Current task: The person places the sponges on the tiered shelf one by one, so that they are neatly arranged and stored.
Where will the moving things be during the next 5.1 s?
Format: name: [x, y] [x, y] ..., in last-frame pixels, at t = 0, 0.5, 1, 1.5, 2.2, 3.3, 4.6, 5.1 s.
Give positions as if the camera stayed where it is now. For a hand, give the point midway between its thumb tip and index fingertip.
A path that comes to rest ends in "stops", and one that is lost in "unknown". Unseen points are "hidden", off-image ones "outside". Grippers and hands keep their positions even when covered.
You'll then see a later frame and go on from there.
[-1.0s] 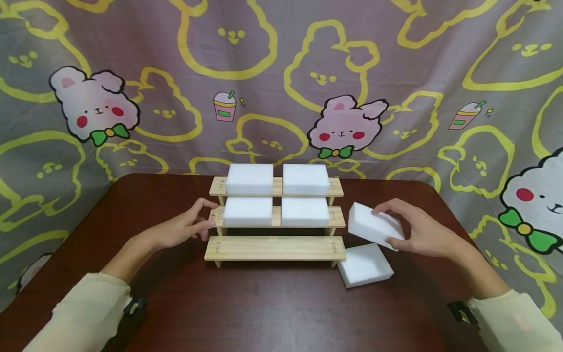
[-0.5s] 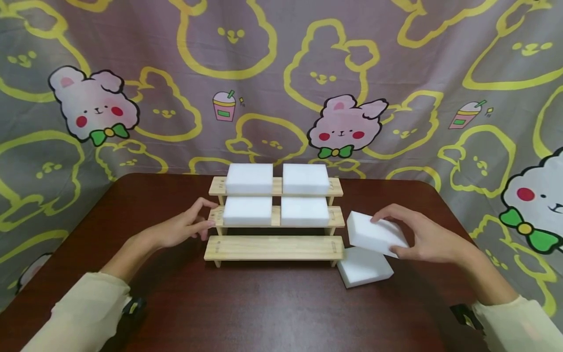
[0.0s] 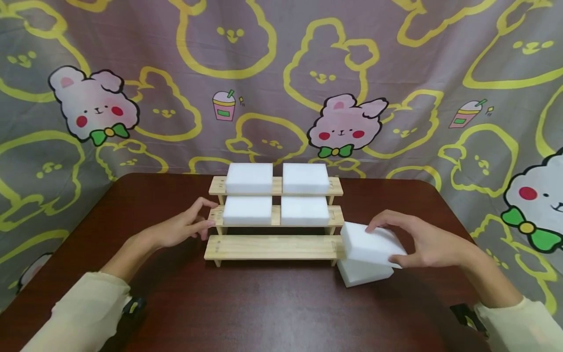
white rectangular sponge: [372, 244] [358, 250] [343, 251] [328, 254] [292, 258] [251, 254] [246, 244] [245, 244]
right hand: [378, 246] [365, 251] [350, 254] [336, 258] [302, 264] [263, 261] [260, 249] [258, 248]

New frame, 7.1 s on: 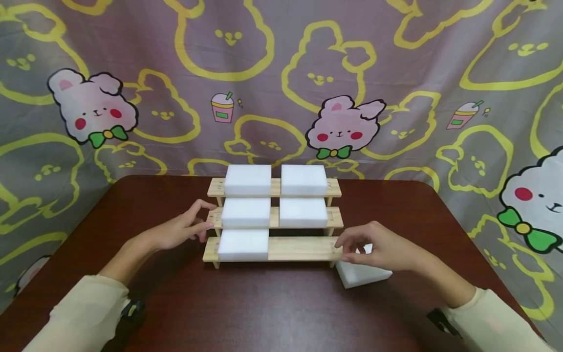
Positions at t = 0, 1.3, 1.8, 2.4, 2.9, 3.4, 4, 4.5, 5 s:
white rectangular sponge: [363, 270] [363, 266] [374, 256] [369, 254] [355, 254] [344, 255] [330, 254] [320, 254] [309, 251]
right hand: [339, 257] [365, 268] [379, 258] [375, 257] [361, 257] [350, 257] [338, 259] [326, 259] [315, 256]

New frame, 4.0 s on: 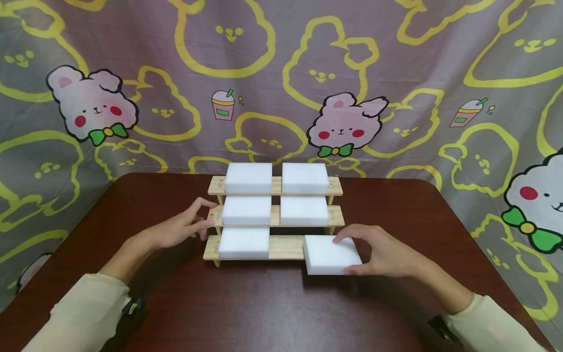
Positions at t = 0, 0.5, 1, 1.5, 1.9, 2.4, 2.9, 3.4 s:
white rectangular sponge: [332, 254] [321, 254] [310, 251] [310, 251] [310, 252] [310, 251] [306, 244] [306, 243]
right hand: [339, 258] [327, 258] [316, 255] [323, 256] [330, 256] [327, 259] [324, 253] [322, 249]

